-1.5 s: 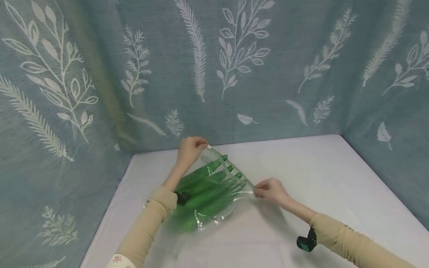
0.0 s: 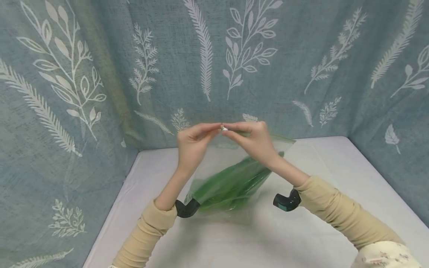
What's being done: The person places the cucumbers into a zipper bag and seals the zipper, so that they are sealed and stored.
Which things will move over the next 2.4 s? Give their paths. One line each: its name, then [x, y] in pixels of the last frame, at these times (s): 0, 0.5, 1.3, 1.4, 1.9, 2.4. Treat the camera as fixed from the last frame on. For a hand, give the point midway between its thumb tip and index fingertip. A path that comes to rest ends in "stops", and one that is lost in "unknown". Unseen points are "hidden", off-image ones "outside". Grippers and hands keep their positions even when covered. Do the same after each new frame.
clear zipper bag of cucumbers: [231, 177] [228, 178] [218, 177] [218, 178] [229, 187] [242, 192]
left hand: [212, 129] [212, 131] [169, 123] [170, 124] [169, 137] [183, 131]
right hand: [215, 131] [218, 136] [261, 144] [264, 145] [283, 150] [280, 130]

